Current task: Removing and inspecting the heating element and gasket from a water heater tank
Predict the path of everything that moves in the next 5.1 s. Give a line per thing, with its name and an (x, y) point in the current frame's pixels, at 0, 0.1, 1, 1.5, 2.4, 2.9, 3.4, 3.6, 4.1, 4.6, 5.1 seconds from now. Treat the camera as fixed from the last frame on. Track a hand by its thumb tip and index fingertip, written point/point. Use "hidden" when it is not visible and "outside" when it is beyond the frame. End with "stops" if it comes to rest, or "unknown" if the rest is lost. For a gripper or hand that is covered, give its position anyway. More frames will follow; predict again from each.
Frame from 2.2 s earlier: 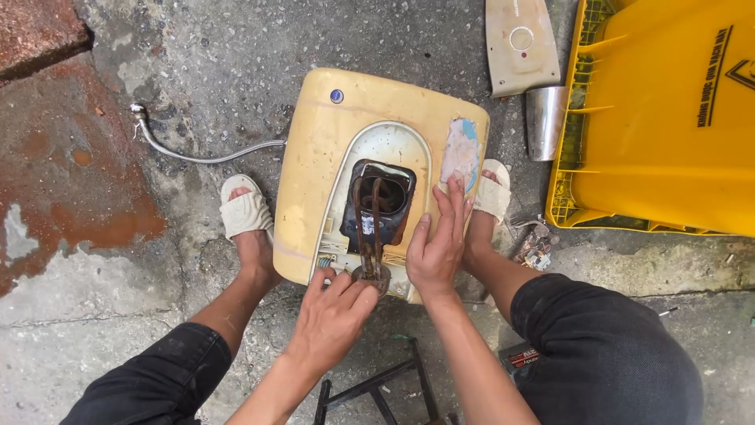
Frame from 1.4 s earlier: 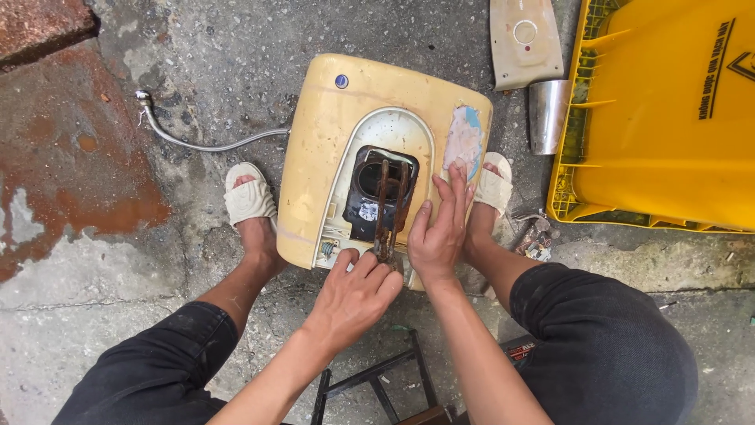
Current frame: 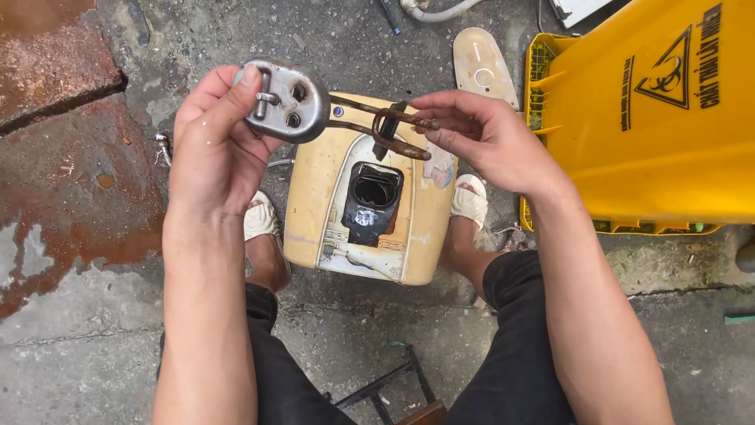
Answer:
metal heating element with oval flange: (324, 111) (324, 109) (322, 130) (304, 118) (292, 110) (244, 122) (244, 127) (241, 127) (232, 119) (268, 96) (336, 88)
black rubber gasket ring: (388, 129) (390, 124) (357, 153) (354, 142) (349, 149) (431, 149) (397, 139) (393, 141) (382, 146) stops
bent metal clamp bracket: hidden hidden hidden hidden hidden hidden hidden hidden (362, 167) (376, 98) (370, 87)
left hand: (254, 77)/(254, 81) (256, 73)/(256, 76) (253, 87)/(264, 88) (243, 89)/(230, 89) (232, 76)/(213, 71) (205, 79)/(185, 86) (209, 90)/(200, 82) (209, 95)/(200, 102) (221, 105)/(200, 105) (260, 92)/(245, 82) (341, 102)/(317, 99)
right hand: (431, 135)/(415, 107) (433, 130)/(420, 86) (402, 123)/(396, 113) (412, 113)/(405, 102) (406, 136)/(412, 135) (460, 132)/(466, 133) (412, 119)/(412, 106) (385, 150)/(383, 144) (384, 170)/(388, 168) (373, 116)/(384, 100) (365, 103)/(372, 41)

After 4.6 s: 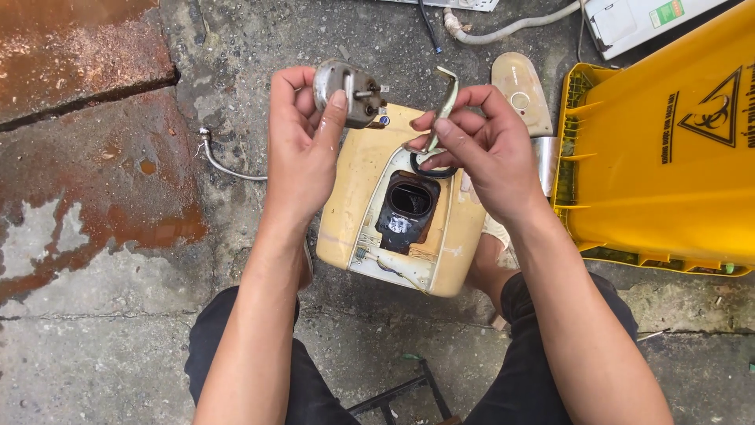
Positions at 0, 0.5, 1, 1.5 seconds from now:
metal heating element with oval flange: (348, 98) (411, 97) (413, 101) (410, 103)
bent metal clamp bracket: (445, 109) (441, 98) (439, 101) (429, 105)
left hand: (342, 94)/(328, 84) (413, 110)/(392, 105) (416, 116)/(394, 110) (399, 110)/(380, 99)
right hand: (440, 125)/(452, 112) (434, 113)/(448, 56) (427, 126)/(445, 65) (404, 148)/(434, 67)

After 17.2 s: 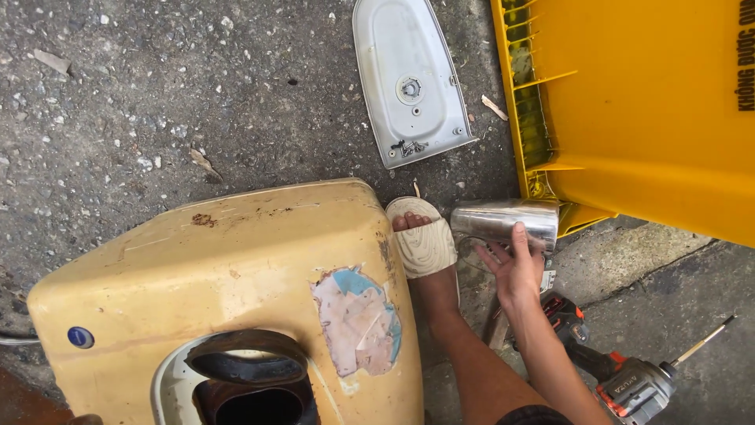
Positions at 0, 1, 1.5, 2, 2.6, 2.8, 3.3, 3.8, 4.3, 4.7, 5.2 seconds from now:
small metal nut: hidden hidden (463, 206) hidden hidden hidden outside outside outside outside outside
stainless steel cup: (505, 224) outside stops
right hand: (514, 222)/(517, 232) (420, 145)/(417, 148) (465, 225)/(477, 213) unknown

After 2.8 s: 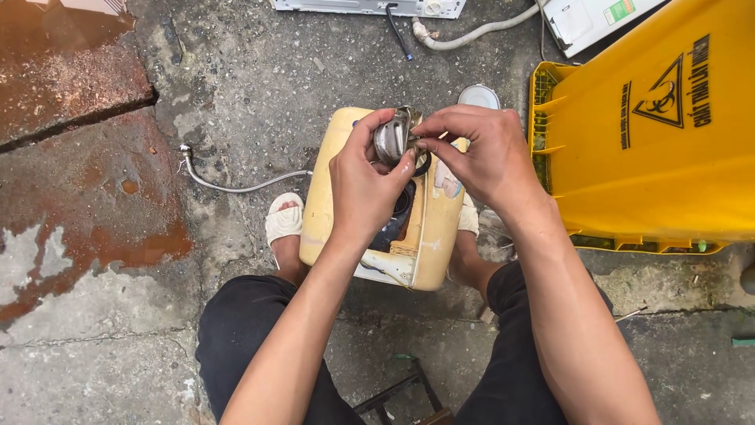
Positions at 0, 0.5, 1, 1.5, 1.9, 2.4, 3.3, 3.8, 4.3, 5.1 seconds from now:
metal heating element with oval flange: (390, 139) (385, 137) (386, 140) (381, 146) (386, 158) (389, 162) (393, 164) (381, 177) (404, 175) (303, 124)
black rubber gasket ring: (418, 163) (418, 163) (418, 163) (418, 163) (418, 163) (418, 163) (418, 163) (418, 163) (418, 163) (384, 175)
bent metal clamp bracket: (408, 135) (406, 132) (406, 135) (395, 144) (401, 158) (405, 161) (406, 163) (393, 184) (420, 184) (321, 124)
small metal nut: (415, 138) (415, 135) (412, 142) (403, 145) (410, 154) (413, 160) (415, 162) hidden hidden hidden
left hand: (409, 158)/(387, 113) (404, 155)/(383, 107) (403, 160)/(385, 111) (386, 136)/(371, 114) (382, 147)/(375, 129) (383, 146)/(379, 131) (384, 146)/(374, 130) (383, 170)/(378, 151) (406, 170)/(409, 154) (297, 103)/(284, 99)
right hand: (420, 138)/(413, 130) (423, 138)/(418, 127) (421, 146)/(415, 130) (443, 133)/(437, 113) (398, 196)/(403, 109) (402, 202)/(397, 127) (403, 201)/(402, 128) (446, 182)/(441, 146) (470, 175)/(463, 149) (400, 178)/(392, 169)

